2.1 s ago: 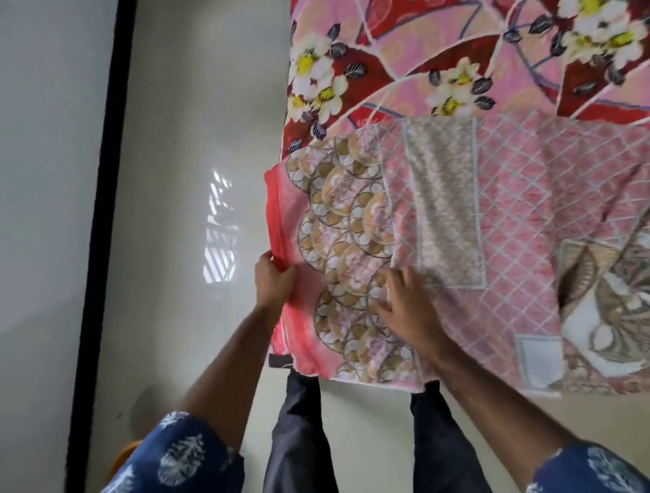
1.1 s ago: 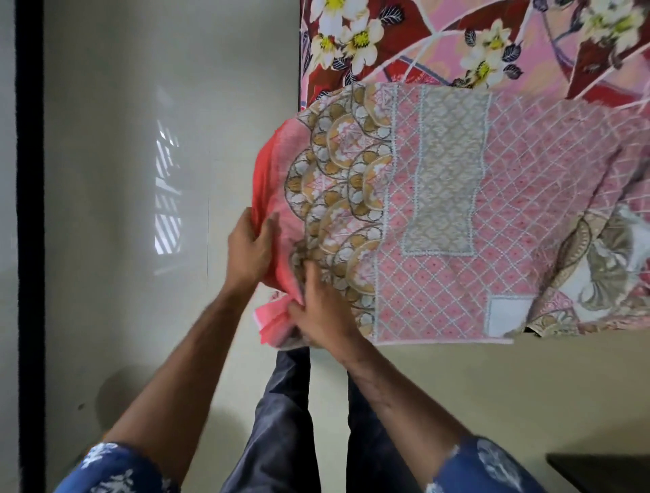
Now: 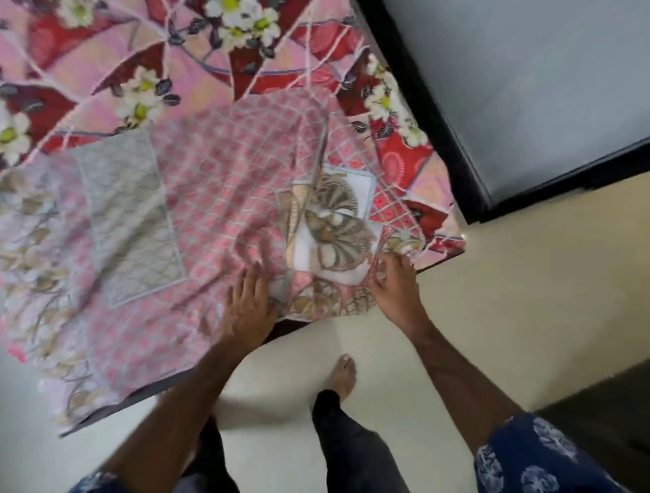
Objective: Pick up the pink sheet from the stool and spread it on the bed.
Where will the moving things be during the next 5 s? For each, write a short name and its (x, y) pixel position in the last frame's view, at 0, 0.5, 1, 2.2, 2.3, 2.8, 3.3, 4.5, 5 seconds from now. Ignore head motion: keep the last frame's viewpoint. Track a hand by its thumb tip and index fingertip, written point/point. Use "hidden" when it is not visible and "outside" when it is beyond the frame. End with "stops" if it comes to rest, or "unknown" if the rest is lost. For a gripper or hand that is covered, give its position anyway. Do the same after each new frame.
pink patterned sheet: (198, 239) (206, 233) (210, 227) (268, 209) (269, 210) (284, 214) (282, 226) (301, 216) (310, 226)
left hand: (277, 309)/(262, 280) (305, 291)/(281, 265) (299, 282)/(278, 260) (419, 242)/(399, 271) (415, 246)/(397, 277) (425, 257)/(430, 259) (440, 273)/(445, 276) (495, 237)/(490, 243) (555, 250)/(562, 255)
right hand: (374, 285)/(378, 262) (392, 225)/(398, 193) (405, 200)/(396, 194) (482, 182)/(473, 188) (490, 180)/(486, 186) (493, 170)/(475, 178) (505, 196)/(506, 198) (478, 188)/(479, 188) (557, 254)/(504, 255)

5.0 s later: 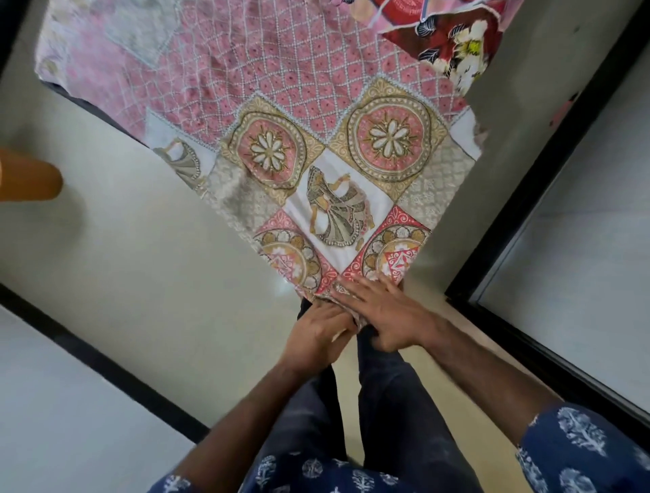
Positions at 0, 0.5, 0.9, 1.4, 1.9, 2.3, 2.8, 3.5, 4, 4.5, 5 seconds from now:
pink patterned sheet: (264, 117) (247, 93) (241, 75) (255, 67) (330, 34) (307, 48) stops
left hand: (353, 323)/(350, 331) (305, 293)/(301, 258) (215, 164)/(200, 171) (220, 93)/(221, 72) outside outside (182, 76)/(166, 33) outside outside outside outside
right hand: (372, 338)/(335, 288) (373, 285)/(362, 274) (370, 181)/(400, 167) (464, 19)/(459, 78) outside outside (280, 38)/outside outside outside outside outside

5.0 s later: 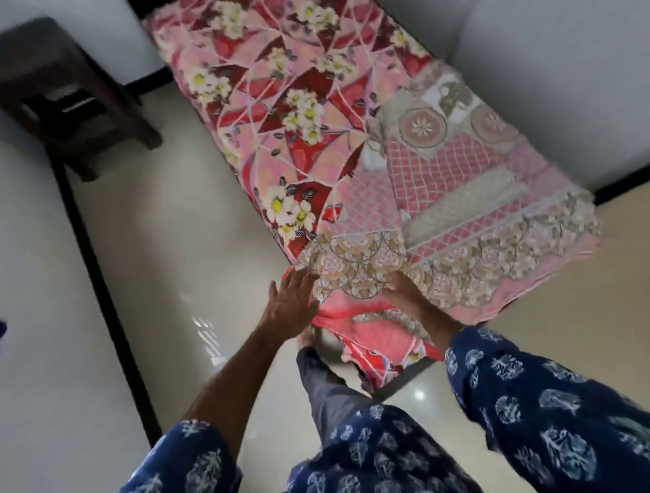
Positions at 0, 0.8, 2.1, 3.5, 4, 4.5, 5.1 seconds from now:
pink patterned sheet: (437, 213) (428, 236) (373, 185) (388, 227) (372, 230) (402, 230) (429, 223)
left hand: (315, 304)/(314, 276) (343, 241)/(354, 232) (224, 116)/(226, 110) (325, 317)/(319, 311) (297, 267)/(295, 264) (313, 271)/(312, 263) (400, 291)/(400, 288)
right hand: (383, 294)/(387, 276) (393, 280)/(396, 281) (271, 220)/(273, 218) (381, 380)/(382, 372) (391, 414)/(386, 399) (308, 302)/(294, 304) (485, 371)/(477, 359)

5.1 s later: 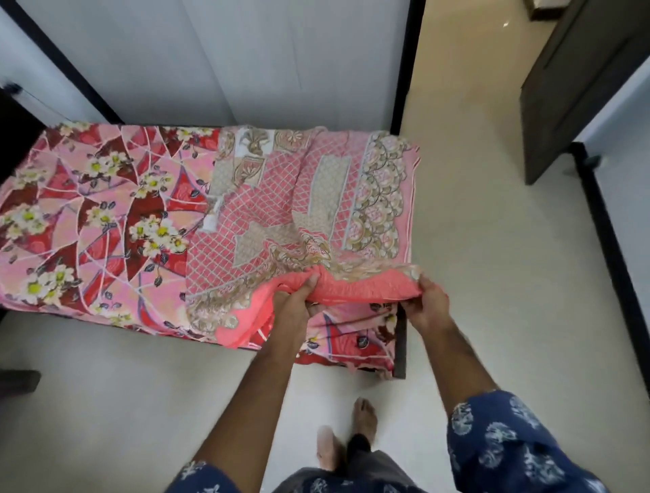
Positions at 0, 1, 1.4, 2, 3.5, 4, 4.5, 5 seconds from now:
pink patterned sheet: (305, 224) (334, 245) (328, 265) (337, 277) (298, 258) (298, 258) (306, 253) (315, 228)
left hand: (319, 278)/(318, 277) (392, 336)/(393, 332) (373, 335)/(375, 337) (380, 366)/(368, 365) (385, 232)/(366, 227) (368, 194)/(351, 196) (386, 164)/(373, 176) (390, 156)/(381, 154)
right hand: (417, 275)/(408, 274) (533, 334)/(526, 330) (519, 339)/(512, 339) (510, 347)/(501, 341) (422, 186)/(415, 187) (381, 125)/(376, 127) (353, 128)/(355, 137) (383, 97)/(382, 101)

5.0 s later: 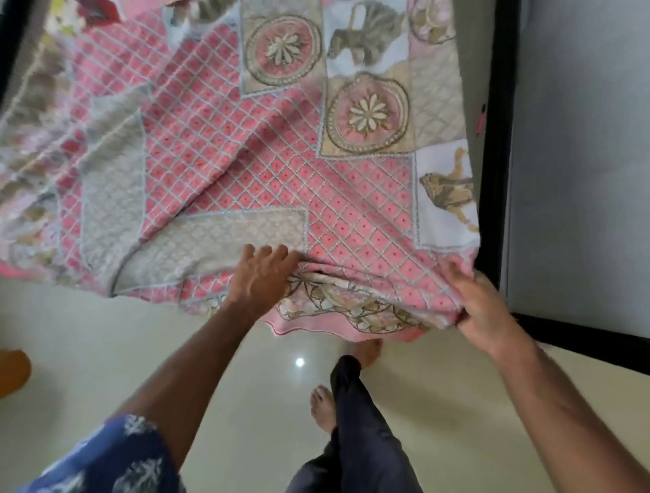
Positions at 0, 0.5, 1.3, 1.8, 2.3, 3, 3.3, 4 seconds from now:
pink patterned sheet: (254, 168) (255, 207) (209, 173) (209, 173) (209, 173) (221, 163) (220, 156) (249, 173)
left hand: (283, 274)/(301, 259) (259, 389)/(280, 384) (333, 280)/(336, 265) (332, 230)/(324, 201) (345, 194)/(319, 180) (349, 164)/(318, 183) (373, 196)/(350, 206) (386, 223)/(407, 245)
right hand: (442, 266)/(426, 262) (461, 369)/(448, 353) (458, 302)/(455, 300) (419, 160)/(411, 159) (370, 67)/(364, 33) (393, 59)/(398, 59) (404, 48)/(399, 52) (417, 63)/(415, 83)

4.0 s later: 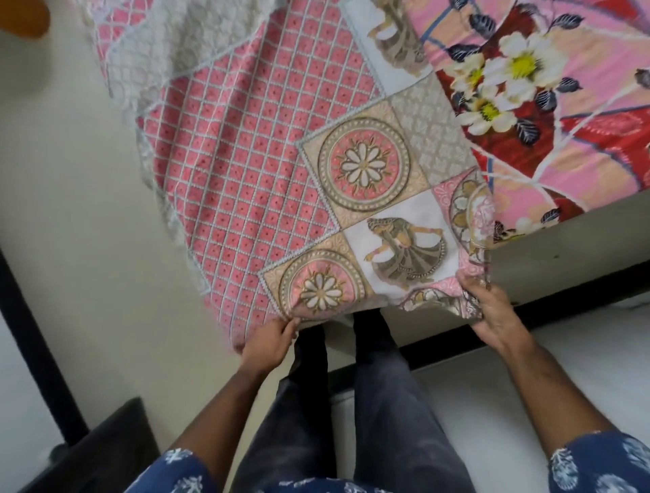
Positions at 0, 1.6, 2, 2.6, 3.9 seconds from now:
pink patterned sheet: (289, 152) (315, 224) (283, 234) (310, 214) (282, 147)
left hand: (297, 317)/(293, 341) (253, 365)/(262, 355) unknown
right hand: (451, 278)/(448, 273) (479, 311)/(460, 325) (443, 328)/(430, 330) (497, 310)/(482, 299) (506, 203)/(507, 198)

